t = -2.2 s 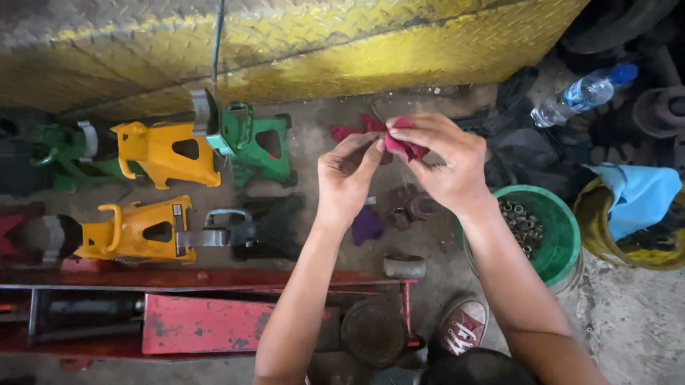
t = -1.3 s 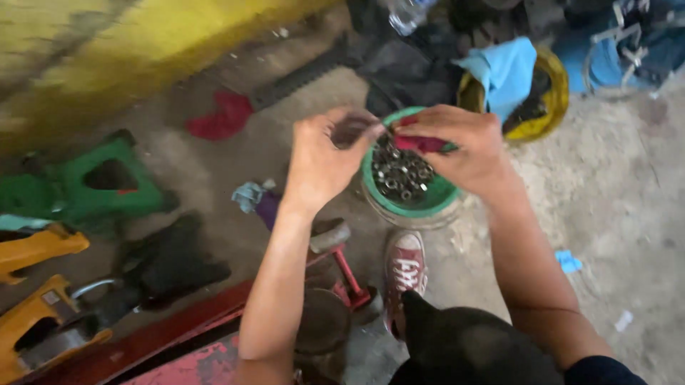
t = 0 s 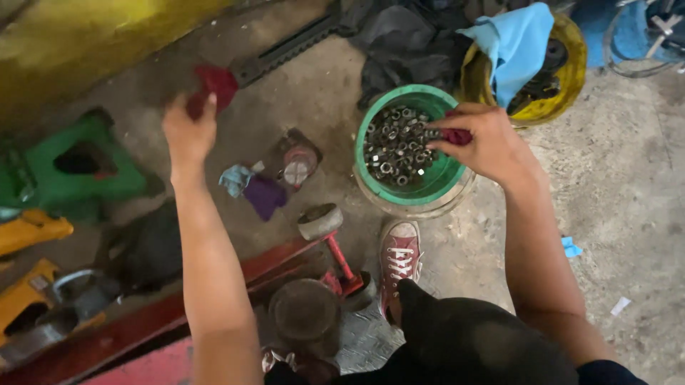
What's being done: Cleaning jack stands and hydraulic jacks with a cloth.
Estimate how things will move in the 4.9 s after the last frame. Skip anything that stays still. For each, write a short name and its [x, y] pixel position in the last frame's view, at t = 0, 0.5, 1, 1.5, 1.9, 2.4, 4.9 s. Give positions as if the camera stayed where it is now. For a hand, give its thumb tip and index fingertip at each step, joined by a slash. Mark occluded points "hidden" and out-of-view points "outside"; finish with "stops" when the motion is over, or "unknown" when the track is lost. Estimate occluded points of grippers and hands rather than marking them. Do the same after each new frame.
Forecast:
red cloth: [456, 133] [442, 135] [398, 123] [383, 151] [298, 210] [270, 241] [270, 237]
red cloth: [214, 88] [218, 96] [292, 40] [348, 168] [273, 215] hidden hidden
left hand: [212, 95]/[193, 91] [227, 113]/[217, 105] [280, 67]/[266, 60] [286, 186]/[299, 158] [183, 304]/[161, 288] [261, 284]/[251, 269] [161, 134]/[159, 145]
right hand: [431, 146]/[430, 121] [419, 149]/[420, 128] [408, 133]/[406, 103] [367, 156]/[357, 124] [306, 221]/[287, 180] [280, 249]/[278, 235] [280, 248]/[266, 233]

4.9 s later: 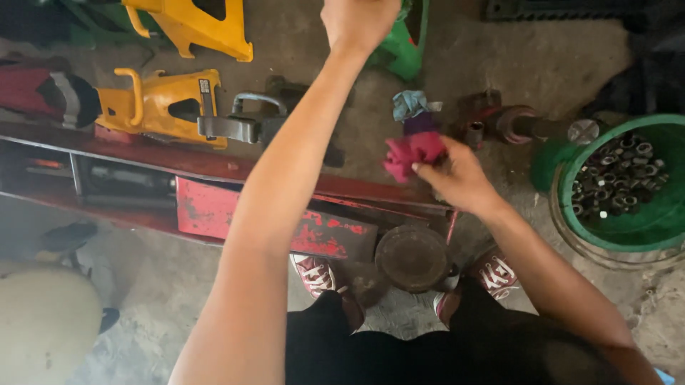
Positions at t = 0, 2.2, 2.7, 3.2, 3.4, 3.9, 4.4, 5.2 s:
red cloth: [414, 154] [422, 32] [429, 39] [430, 28] [427, 32] [424, 51] [427, 166] [290, 220]
grey toothed jack stand ratchet bar: hidden hidden hidden outside outside [355, 20] [409, 138] [351, 199]
right hand: [416, 171]/[413, 149] outside/[419, 2] outside/[428, 7] outside/[430, 9] outside/[429, 8] [430, 0]/[419, 16] [438, 164]/[423, 157] [312, 246]/[257, 196]

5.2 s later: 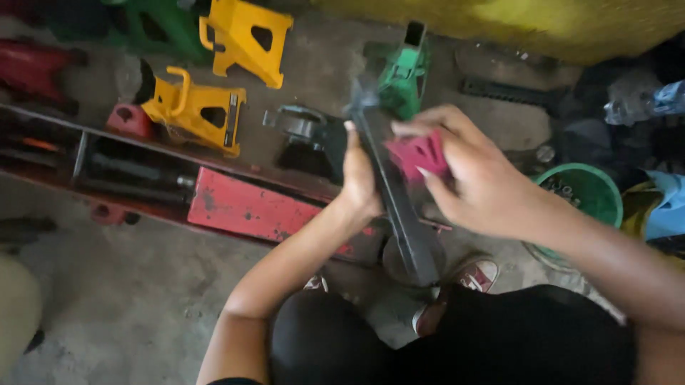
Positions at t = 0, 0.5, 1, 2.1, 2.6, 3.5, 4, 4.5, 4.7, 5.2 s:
red cloth: [417, 155] [360, 242] [347, 247] [352, 291] [347, 177] [366, 163] [345, 154] [353, 169] [354, 189] [350, 174]
grey toothed jack stand ratchet bar: [393, 187] [368, 186] [352, 179] [342, 191] [372, 215] [388, 211] [383, 212] [376, 203] [368, 189] [367, 193]
left hand: [347, 120]/[393, 132] [349, 122]/[377, 157] [332, 121]/[357, 161] [321, 128]/[343, 176] [343, 146]/[383, 155] [356, 148]/[394, 148] [320, 154]/[382, 139] [330, 151]/[381, 146] [319, 146]/[370, 144] [320, 163]/[361, 145]
right hand: [424, 176]/[402, 136] [397, 245]/[358, 221] [387, 264]/[351, 257] [397, 325]/[367, 315] [382, 188]/[346, 184] [387, 179]/[352, 166] [360, 160]/[333, 149] [382, 187]/[355, 171] [382, 226]/[349, 203] [367, 194]/[354, 172]

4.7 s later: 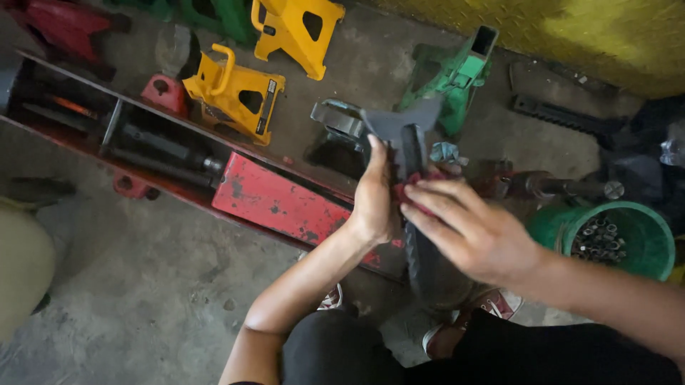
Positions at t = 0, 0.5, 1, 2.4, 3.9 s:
red cloth: [412, 190] [410, 175] [422, 238] [386, 186] [655, 104]
grey toothed jack stand ratchet bar: [415, 192] [412, 196] [344, 174] [412, 215] [558, 132]
left hand: [372, 140]/[425, 146] [370, 158]/[414, 146] [276, 145]/[327, 129] [387, 166]/[414, 159] [560, 44]/[585, 61]
right hand: [435, 233]/[406, 204] [424, 197]/[417, 173] [443, 271]/[434, 253] [424, 212]/[397, 186] [650, 166]/[674, 131]

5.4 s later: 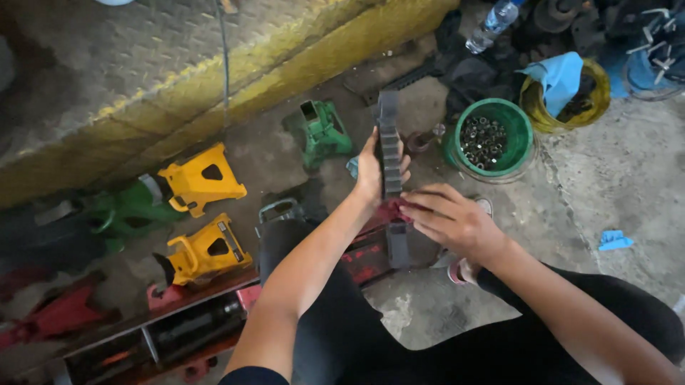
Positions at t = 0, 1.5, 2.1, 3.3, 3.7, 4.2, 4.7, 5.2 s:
red cloth: [392, 211] [392, 212] [405, 154] [398, 208] [393, 203] [413, 205] [380, 244] [392, 192]
grey toothed jack stand ratchet bar: [392, 176] [378, 171] [412, 212] [376, 168] [356, 160] [353, 156] [369, 171] [394, 208]
left hand: [375, 129]/[394, 142] [352, 127]/[385, 138] [406, 172]/[430, 176] [348, 122]/[367, 129] [312, 121]/[335, 123] [317, 126]/[331, 126] [353, 130]/[371, 143] [395, 149]/[411, 163]
right hand: [417, 225]/[402, 209] [397, 235]/[393, 220] [423, 175]/[416, 164] [395, 222]/[395, 204] [385, 239]/[393, 205] [397, 231]/[414, 198] [410, 263]/[383, 252] [417, 217]/[401, 204]

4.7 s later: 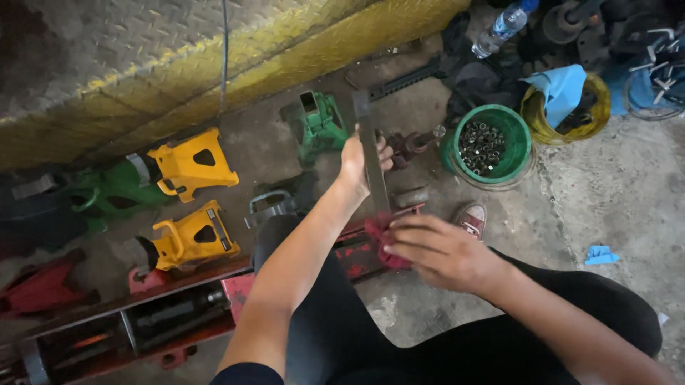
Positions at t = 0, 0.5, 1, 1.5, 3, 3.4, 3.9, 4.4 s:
red cloth: [384, 237] [397, 187] [460, 123] [384, 188] [425, 191] [424, 184] [415, 193] [416, 195]
grey toothed jack stand ratchet bar: [372, 166] [395, 204] [407, 211] [384, 194] [348, 173] [344, 167] [351, 148] hidden
left hand: [360, 123]/[376, 137] [401, 145]/[416, 161] [418, 157]/[431, 160] [357, 127]/[394, 146] [360, 143]/[344, 147] [359, 144]/[338, 133] [356, 153]/[343, 141] [356, 156]/[355, 154]
right hand: [412, 259]/[387, 245] [421, 214]/[407, 199] [469, 146]/[459, 126] [396, 210]/[379, 197] [426, 201]/[425, 182] [426, 193]/[426, 175] [419, 205]/[418, 184] [418, 210]/[417, 190]

